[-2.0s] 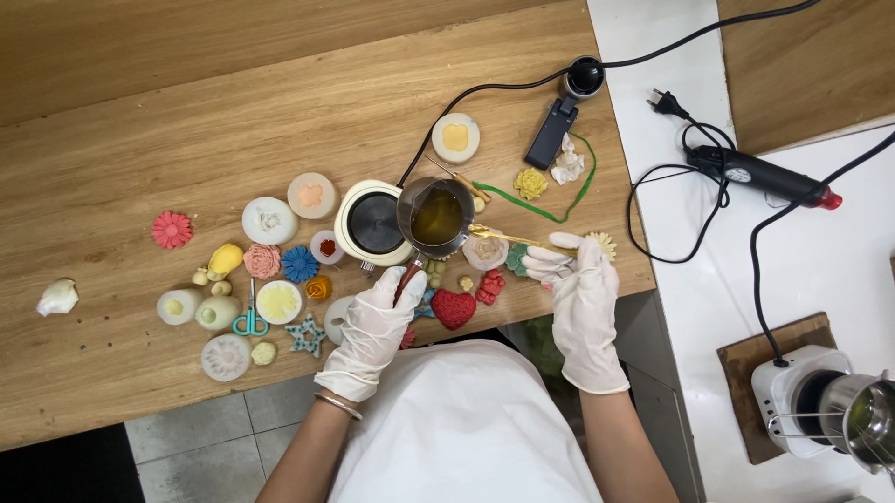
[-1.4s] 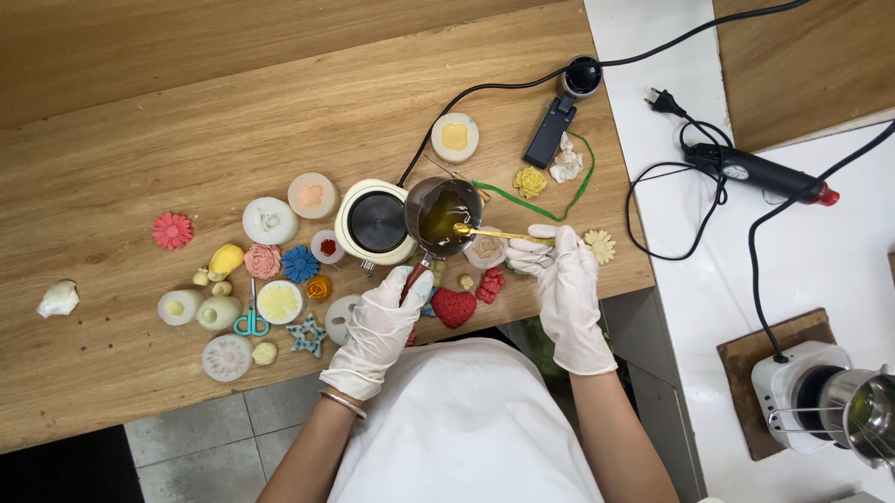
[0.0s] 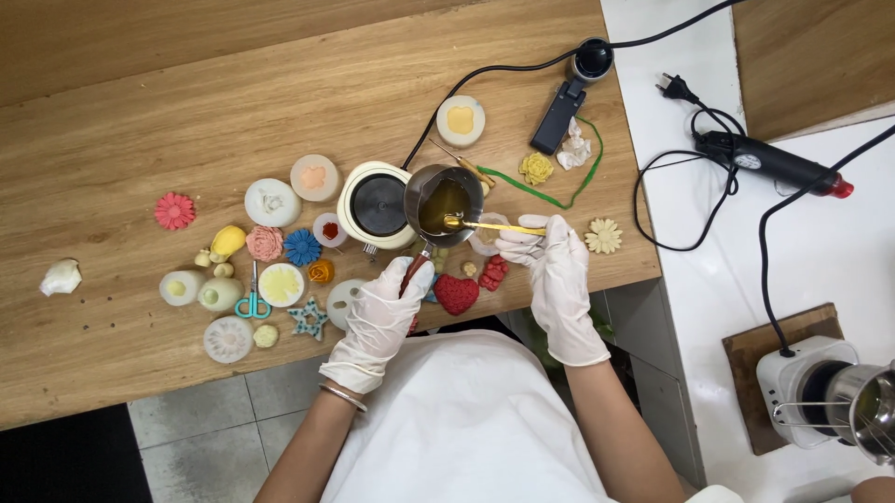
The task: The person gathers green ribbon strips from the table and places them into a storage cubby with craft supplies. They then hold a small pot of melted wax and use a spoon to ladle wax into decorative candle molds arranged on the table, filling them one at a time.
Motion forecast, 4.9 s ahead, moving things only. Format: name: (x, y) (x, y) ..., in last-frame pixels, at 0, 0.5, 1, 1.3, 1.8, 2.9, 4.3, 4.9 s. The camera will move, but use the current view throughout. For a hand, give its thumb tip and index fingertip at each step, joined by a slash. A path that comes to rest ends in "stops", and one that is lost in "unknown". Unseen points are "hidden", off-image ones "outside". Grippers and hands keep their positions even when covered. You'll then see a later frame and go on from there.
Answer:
small steel pot with wooden handle: (443, 204) (431, 203) (449, 210) (468, 211) (469, 221) (443, 255) (466, 237) (450, 239)
long gold spoon: (492, 226) (525, 238) (524, 232) (518, 228) (548, 228) (494, 271) (517, 243) (542, 228)
left hand: (427, 270)/(421, 273) (420, 266)/(417, 270) (439, 276)/(428, 272) (459, 286)/(459, 273) (470, 285)/(458, 282) (435, 323)/(432, 313) (471, 298)/(463, 301) (462, 295)/(451, 300)
right hand: (561, 219)/(527, 221) (588, 233)/(559, 235) (598, 226)/(563, 228) (572, 216)/(543, 221) (620, 212)/(585, 218) (547, 258)/(516, 261) (569, 223)/(539, 231) (603, 207)/(572, 217)

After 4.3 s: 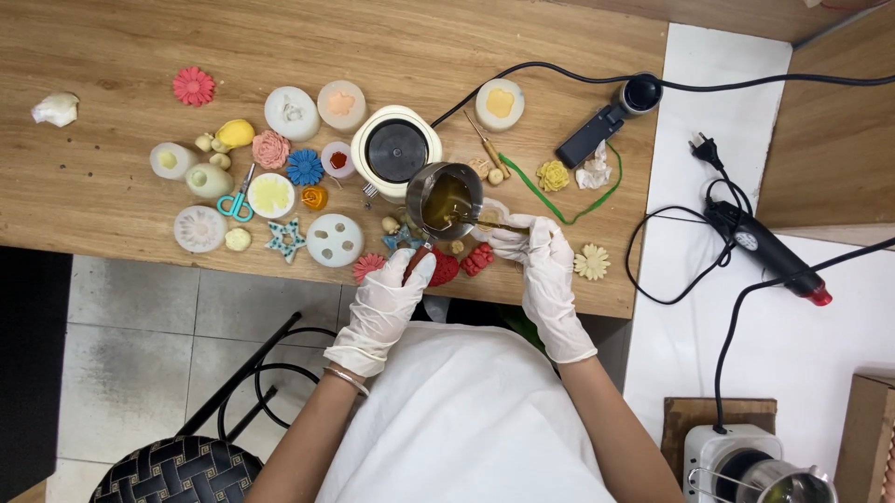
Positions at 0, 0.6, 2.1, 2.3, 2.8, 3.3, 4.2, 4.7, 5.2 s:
long gold spoon: (491, 224) (519, 218) (519, 222) (523, 224) (492, 217) (522, 214) (490, 216) (528, 218) (514, 216)
right hand: (545, 219)/(515, 219) (583, 216)/(552, 218) (584, 213)/(553, 219) (594, 214)/(558, 221) (547, 209)/(518, 211) (590, 211)/(557, 214) (550, 203)/(518, 208) (597, 211)/(561, 215) (585, 211)/(547, 215)

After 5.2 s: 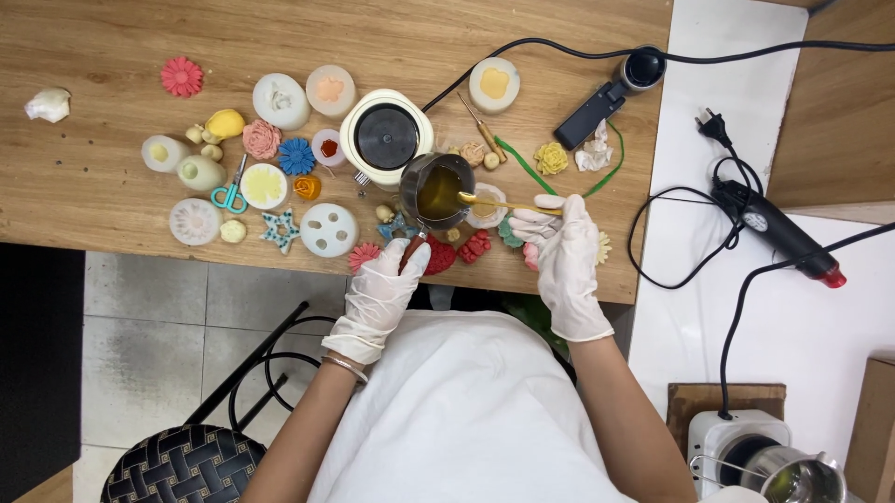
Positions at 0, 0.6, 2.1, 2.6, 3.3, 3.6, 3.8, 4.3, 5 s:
long gold spoon: (508, 204) (496, 204) (511, 205) (497, 204) (502, 202) (513, 213) (512, 210) (478, 213) (516, 213)
right hand: (581, 198)/(542, 202) (564, 197)/(530, 201) (580, 200)/(544, 202) (564, 196)/(529, 201) (570, 196)/(536, 199) (579, 200)/(543, 208) (587, 201)/(546, 209) (528, 202)/(499, 207) (585, 200)/(547, 208)

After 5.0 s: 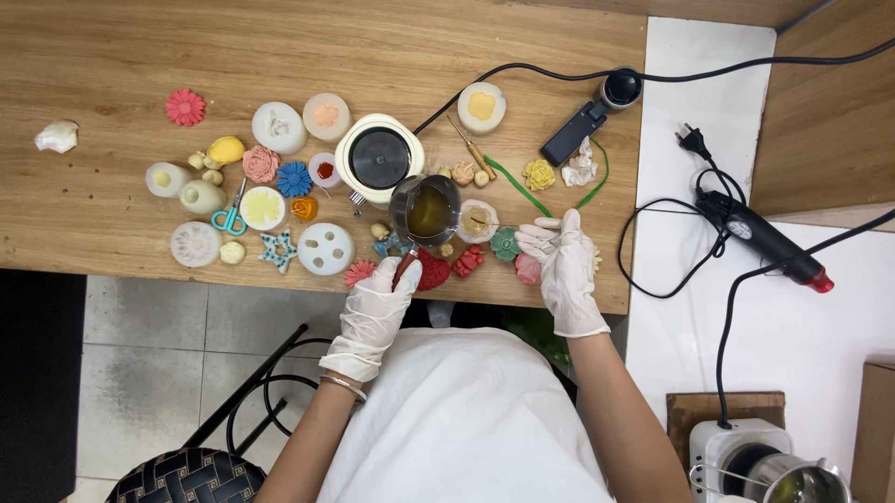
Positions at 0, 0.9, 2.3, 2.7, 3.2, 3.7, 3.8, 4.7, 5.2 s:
long gold spoon: (512, 228) (493, 220) (491, 217) (504, 229) (475, 229) (495, 221) (505, 218) (471, 229) (506, 224)
right hand: (577, 212)/(542, 222) (558, 213)/(524, 218) (556, 209)/(522, 213) (566, 213)/(537, 222) (528, 218)/(499, 222) (560, 213)/(527, 216) (569, 213)/(536, 216) (520, 219)/(495, 223) (565, 215)/(534, 221)

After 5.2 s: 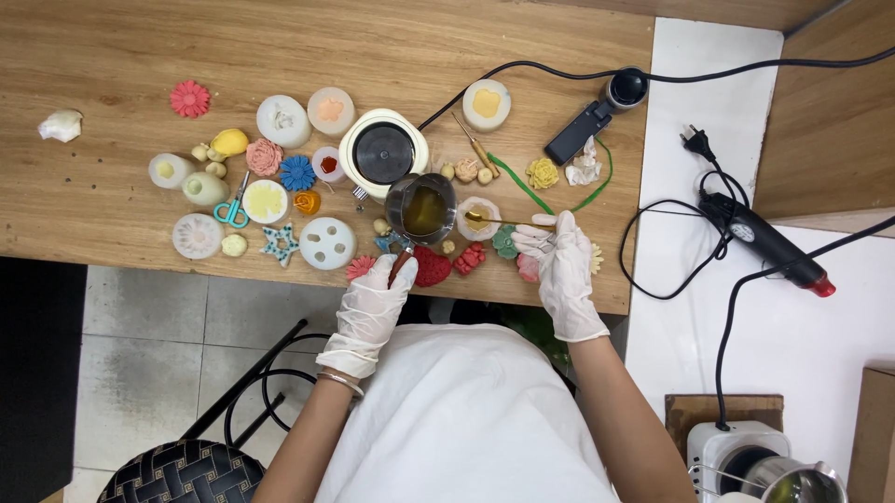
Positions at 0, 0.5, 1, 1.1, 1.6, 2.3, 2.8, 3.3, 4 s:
long gold spoon: (510, 222) (486, 229) (484, 225) (493, 222) (516, 230) (481, 224) (516, 224) (482, 223) (511, 221)
right hand: (570, 215)/(538, 221) (549, 219)/(518, 223) (542, 216)/(512, 220) (556, 217)/(524, 219) (582, 224)/(548, 230) (538, 214)/(508, 219) (579, 216)/(546, 222) (535, 216)/(507, 219) (572, 217)/(539, 220)

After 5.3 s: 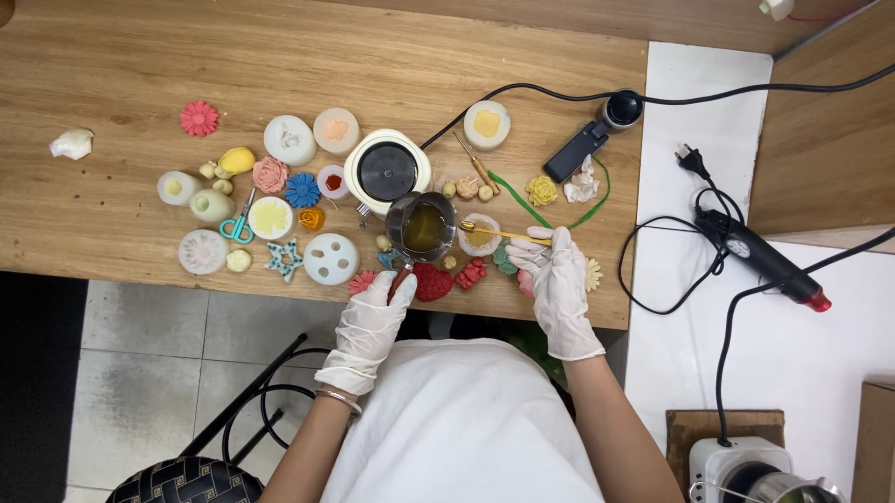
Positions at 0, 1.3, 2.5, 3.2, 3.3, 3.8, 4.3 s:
right hand: (565, 231)/(534, 233) (557, 231)/(524, 233) (554, 232)/(521, 235) (567, 233)/(530, 238) (547, 232)/(514, 235) (551, 230)/(519, 236) (584, 237)/(547, 243)

